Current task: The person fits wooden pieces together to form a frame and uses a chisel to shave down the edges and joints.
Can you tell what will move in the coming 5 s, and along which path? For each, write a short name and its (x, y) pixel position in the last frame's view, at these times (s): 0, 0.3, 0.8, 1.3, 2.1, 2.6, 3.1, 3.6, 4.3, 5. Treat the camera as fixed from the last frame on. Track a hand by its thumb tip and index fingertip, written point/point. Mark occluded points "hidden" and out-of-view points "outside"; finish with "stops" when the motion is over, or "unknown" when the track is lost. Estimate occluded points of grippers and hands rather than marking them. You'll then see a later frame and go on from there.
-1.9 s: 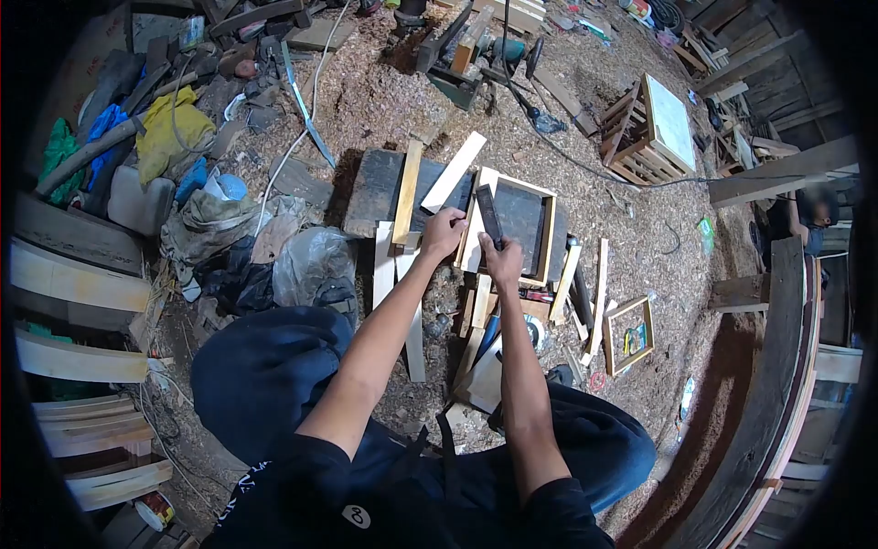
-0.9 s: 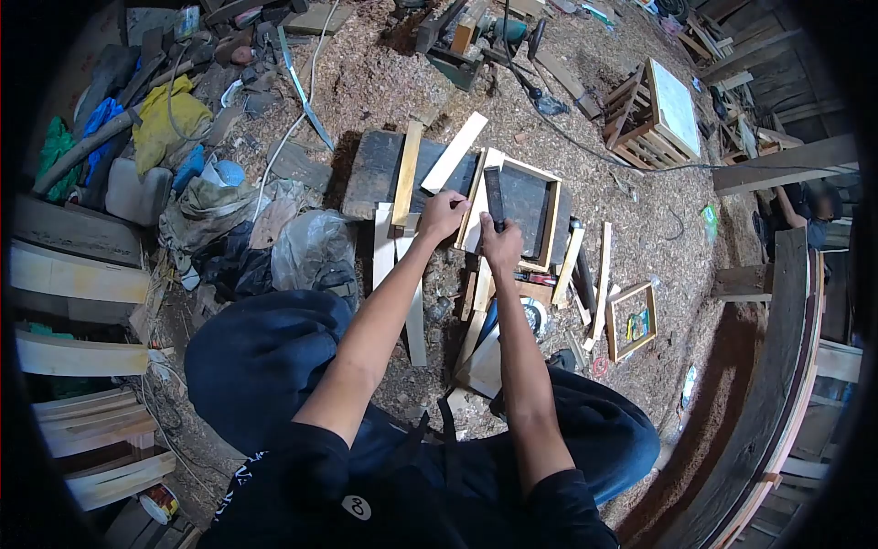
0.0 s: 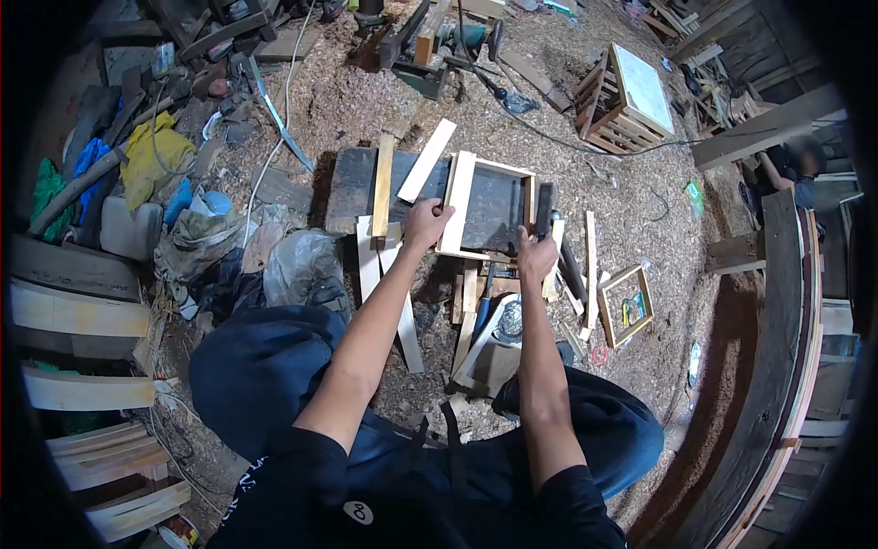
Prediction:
dark flat metal chisel: (543, 211) (546, 215) (562, 191) (612, 187) (581, 202) (573, 210) (588, 211) (553, 211) (537, 198) (544, 210)
rectangular wooden frame: (488, 207) (491, 212) (515, 189) (587, 242) (548, 251) (547, 268) (491, 253) (465, 221) (469, 209) (490, 215)
wide pale wooden slat: (457, 203) (460, 205) (493, 177) (553, 221) (523, 232) (514, 251) (533, 247) (524, 246) (500, 234) (497, 220)
left hand: (453, 209)/(439, 205) (455, 212)/(441, 208) (483, 188)/(469, 152) (542, 246)/(532, 179) (507, 210)/(494, 185) (497, 213)/(510, 214) (520, 237)/(508, 219) (515, 222)/(503, 214) (501, 229)/(499, 227) (496, 212)/(491, 199)
right hand: (524, 228)/(537, 238) (529, 234)/(539, 235) (543, 206)/(547, 216) (573, 210)/(581, 194) (534, 225)/(537, 220) (534, 239)/(538, 225) (540, 233)/(547, 223) (529, 228)/(533, 233) (524, 207)/(518, 220) (531, 225)/(540, 234)

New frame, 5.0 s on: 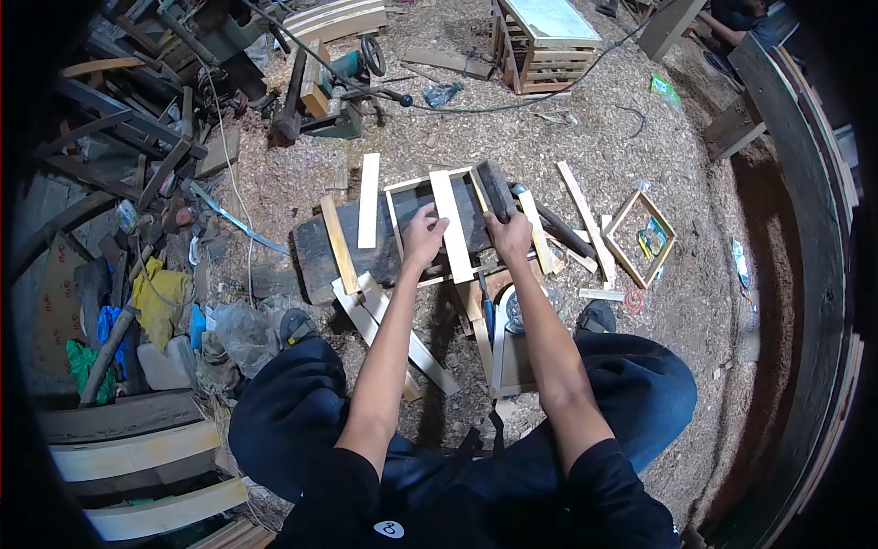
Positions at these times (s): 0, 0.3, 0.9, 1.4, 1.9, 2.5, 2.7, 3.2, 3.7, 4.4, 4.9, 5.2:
dark flat metal chisel: (494, 192) (490, 196) (484, 205) (483, 204) (483, 209) (483, 209) (482, 208) (482, 209) (483, 209) (483, 208) (490, 204) (490, 204)
right hand: (487, 215)/(503, 218) (480, 217)/(496, 222) (477, 220)/(495, 229) (474, 225)/(493, 227) (475, 228)/(490, 238) (474, 230)/(493, 231) (474, 227)/(491, 235) (473, 232)/(491, 232) (475, 231)/(493, 231) (478, 225)/(493, 227) (479, 225)/(486, 230) (479, 226)/(485, 230)

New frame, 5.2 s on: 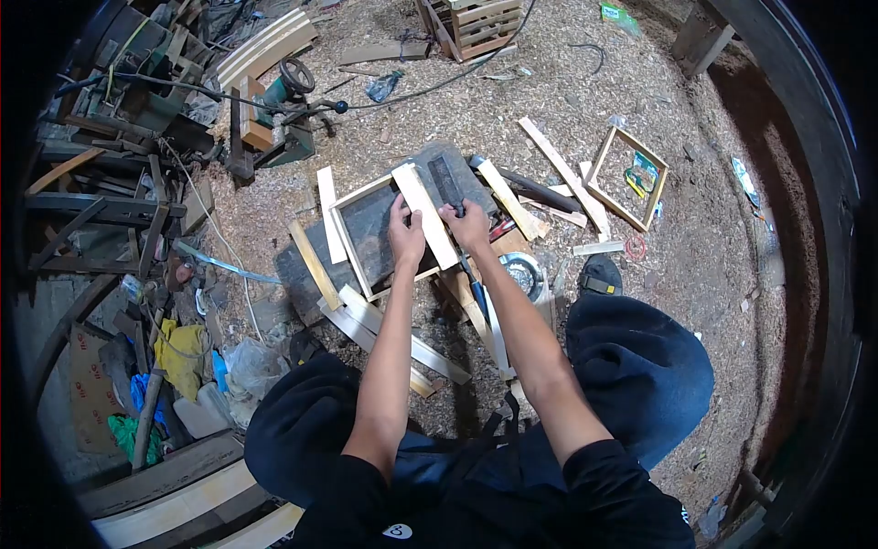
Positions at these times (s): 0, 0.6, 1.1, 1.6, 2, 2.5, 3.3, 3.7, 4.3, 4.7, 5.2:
dark flat metal chisel: (447, 185) (448, 185) (448, 186) (439, 173) (397, 160) (401, 173) (391, 154) (404, 172) (403, 170) (404, 166) (397, 174)
right hand: (441, 211)/(450, 212) (442, 211)/(451, 211) (442, 211)/(450, 211) (442, 196)/(454, 197) (417, 176)/(420, 154) (418, 182)/(417, 166) (409, 179)/(407, 158) (420, 182)/(419, 167) (418, 174)/(419, 160) (418, 169)/(421, 159) (413, 181)/(415, 168)

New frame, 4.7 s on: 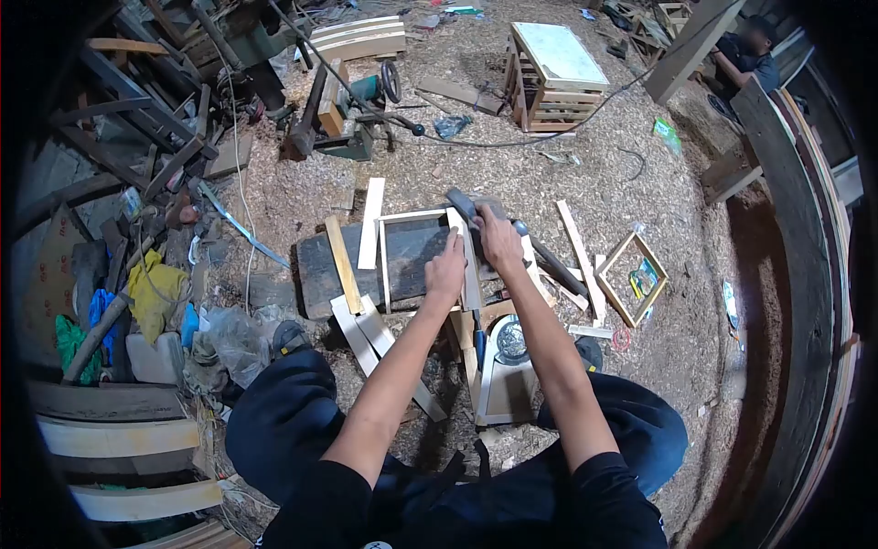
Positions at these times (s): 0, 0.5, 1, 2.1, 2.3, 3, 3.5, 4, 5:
dark flat metal chisel: (465, 209) (457, 212) (479, 215) (502, 240) (501, 242) (502, 254) (513, 243) (501, 221) (494, 202)
rectangular wooden frame: (424, 261) (424, 261) (426, 262) (424, 241) (426, 236) (430, 235) (433, 239) (441, 265) (440, 267)
wide pale wooden slat: (465, 258) (465, 260) (465, 259) (458, 222) (459, 217) (463, 215) (461, 211) (438, 227) (440, 228)
left hand: (464, 262)/(457, 239) (464, 264)/(459, 242) (466, 263)/(458, 238) (448, 277)/(454, 261) (460, 272)/(469, 234) (423, 203)/(427, 178) (401, 202)/(403, 190) (398, 244)/(384, 235) (441, 232)/(433, 220)
right hand: (478, 216)/(481, 208) (469, 224)/(472, 214) (478, 233)/(488, 224) (493, 261)/(508, 257) (498, 264)/(507, 261) (463, 273)/(497, 273) (481, 259)/(509, 260) (490, 238)/(507, 236) (501, 226)/(501, 219)

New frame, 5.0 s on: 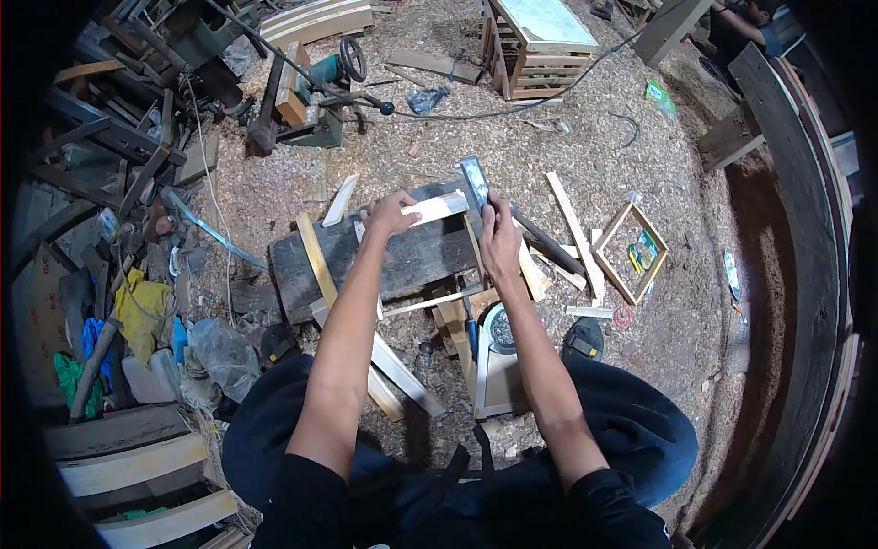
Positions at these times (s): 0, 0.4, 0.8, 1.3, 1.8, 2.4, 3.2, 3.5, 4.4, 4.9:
dark flat metal chisel: (476, 184) (466, 204) (462, 193) (460, 204) (469, 187) (462, 203) (483, 217) (489, 210) (503, 256) (477, 258)
rectangular wooden frame: (423, 257) (421, 258) (420, 255) (421, 256) (425, 256) (425, 258) (427, 256) (428, 262) (453, 319) (445, 330)
wide pale wooden slat: (418, 214) (415, 215) (415, 213) (414, 214) (418, 212) (417, 214) (418, 215) (422, 227) (442, 314) (427, 326)
left hand: (420, 220)/(411, 206) (421, 220)/(412, 206) (419, 218)/(407, 205) (422, 220)/(412, 207) (414, 221)/(404, 209) (420, 220)/(412, 209) (418, 234)/(405, 209) (412, 251)/(397, 217) (401, 307)/(424, 289) (390, 306)/(413, 280)
right hand: (485, 211)/(486, 202) (478, 216)/(482, 205) (477, 208)/(478, 199) (474, 215)/(477, 206) (480, 211)/(481, 199) (479, 210)/(480, 198) (468, 238)/(496, 221) (482, 242)/(504, 224) (465, 288)/(493, 274) (434, 296)/(465, 277)

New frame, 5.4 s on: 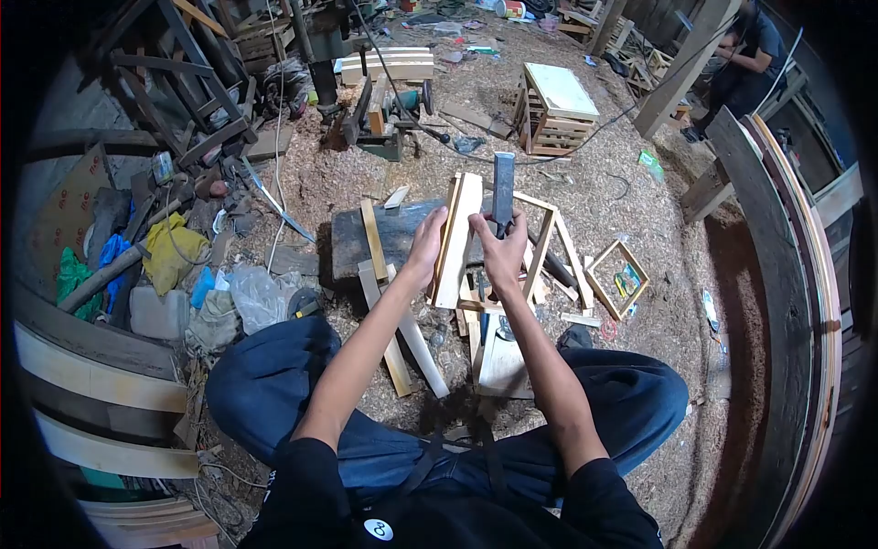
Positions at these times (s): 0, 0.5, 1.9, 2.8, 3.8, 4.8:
dark flat metal chisel: (503, 192) (508, 194) (504, 190) (496, 223) (469, 222) (464, 221)
rectangular wooden frame: (491, 247) (485, 243) (482, 223) (462, 269) (471, 264) (470, 265)
wide pale wooden slat: (460, 242) (464, 239) (458, 234) (443, 255) (441, 247) (442, 248)
left hand: (444, 209)/(456, 215) (448, 208)/(461, 215) (443, 190)/(454, 200) (448, 209)/(440, 215) (447, 226)/(439, 228) (448, 226)/(441, 229)
right hand: (474, 216)/(494, 213) (480, 216)/(499, 213) (472, 212)/(496, 208) (498, 241)/(500, 237) (475, 229)/(471, 253) (469, 223)/(475, 244)

